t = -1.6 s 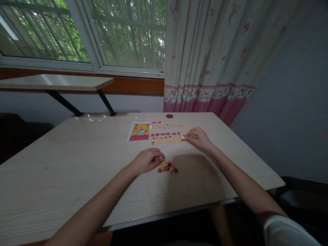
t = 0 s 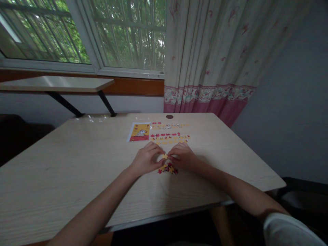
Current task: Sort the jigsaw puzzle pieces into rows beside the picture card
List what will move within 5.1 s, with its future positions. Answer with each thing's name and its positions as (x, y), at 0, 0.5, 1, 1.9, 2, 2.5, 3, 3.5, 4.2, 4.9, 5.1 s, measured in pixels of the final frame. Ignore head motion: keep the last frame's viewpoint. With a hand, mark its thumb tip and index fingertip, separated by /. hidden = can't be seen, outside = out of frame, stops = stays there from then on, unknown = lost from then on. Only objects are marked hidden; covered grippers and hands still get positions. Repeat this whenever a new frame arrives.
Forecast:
yellow puzzle piece: (166, 156) (165, 157) (182, 137) (186, 127) stops
yellow puzzle piece with small dark spot: hidden hidden hidden hidden hidden hidden hidden (159, 167) (160, 166) (165, 163) (166, 163)
left hand: (164, 159)/(164, 155) (164, 159)/(164, 156) (162, 158)/(163, 153) (161, 159)/(161, 159) (161, 159)/(161, 159) (159, 159)/(160, 159) (158, 162)/(161, 161) (160, 171)/(161, 168) (160, 170)/(162, 166) (164, 166)/(163, 163) (165, 167)/(165, 162)
right hand: (169, 157)/(169, 157) (169, 157)/(169, 157) (184, 139)/(184, 138) (188, 128)/(188, 128) (188, 128)/(188, 128) (188, 128)/(188, 128) (187, 131)/(185, 131) (174, 157)/(173, 157) (173, 160)/(172, 161) (171, 163)/(171, 163) (171, 163)/(172, 163)

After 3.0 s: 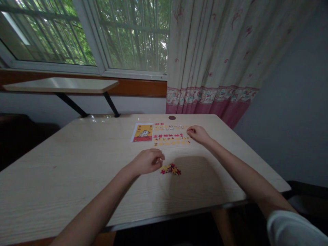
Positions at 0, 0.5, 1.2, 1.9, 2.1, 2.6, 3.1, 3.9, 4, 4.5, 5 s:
yellow puzzle piece with small dark spot: hidden (162, 167) (163, 167) (169, 164) (169, 164) (190, 137) (191, 135) (194, 127) stops
left hand: (161, 162)/(164, 162) (163, 171)/(164, 168) (163, 170)/(165, 167) (166, 167)/(166, 163) (168, 167)/(167, 163) (166, 166)/(166, 161) (166, 166)/(165, 164) (166, 166)/(165, 163) (166, 166)/(165, 163) (159, 170)/(164, 165) (158, 166)/(162, 166)
right hand: (189, 133)/(187, 132) (177, 158)/(176, 158) (176, 161)/(174, 162) (173, 164)/(173, 164) (174, 164)/(174, 164) (193, 139)/(192, 139) (196, 137)/(194, 136) (196, 128)/(195, 128) (196, 128)/(195, 128) (184, 144)/(182, 144) (176, 158)/(175, 159)

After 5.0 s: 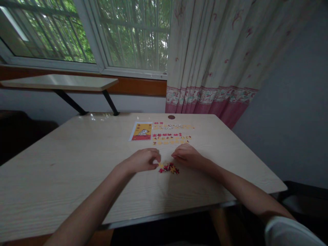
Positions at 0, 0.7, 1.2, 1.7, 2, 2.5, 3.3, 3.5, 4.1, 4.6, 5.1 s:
yellow puzzle piece: (160, 165) (163, 161) (168, 152) (181, 140) (182, 139) (192, 140) stops
red puzzle piece: hidden hidden hidden hidden hidden hidden hidden (166, 165) (167, 158) (169, 158) (183, 138)
left hand: (156, 165)/(160, 165) (160, 161)/(162, 159) (168, 157)/(167, 155) (163, 155)/(164, 155) (159, 157)/(162, 156) (160, 158)/(161, 159) (163, 162)/(166, 161) (164, 165)/(168, 161) (166, 156)/(166, 159) (167, 154)/(167, 159) (164, 157)/(161, 159)
right hand: (175, 157)/(174, 158) (171, 163)/(171, 163) (170, 159)/(170, 153) (181, 145)/(181, 140) (184, 143)/(184, 138) (194, 142)/(193, 139) (194, 143)/(192, 140) (186, 147)/(184, 146) (172, 160)/(170, 156) (172, 159)/(170, 156) (186, 141)/(185, 137)

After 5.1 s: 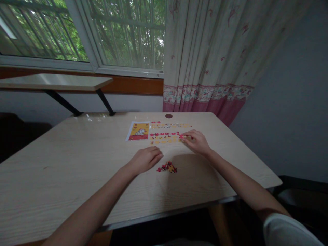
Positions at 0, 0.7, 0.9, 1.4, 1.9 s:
left hand: (161, 156)/(159, 158) (162, 157)/(160, 159) (162, 157)/(160, 159) (162, 157)/(160, 160) (166, 163)/(169, 161)

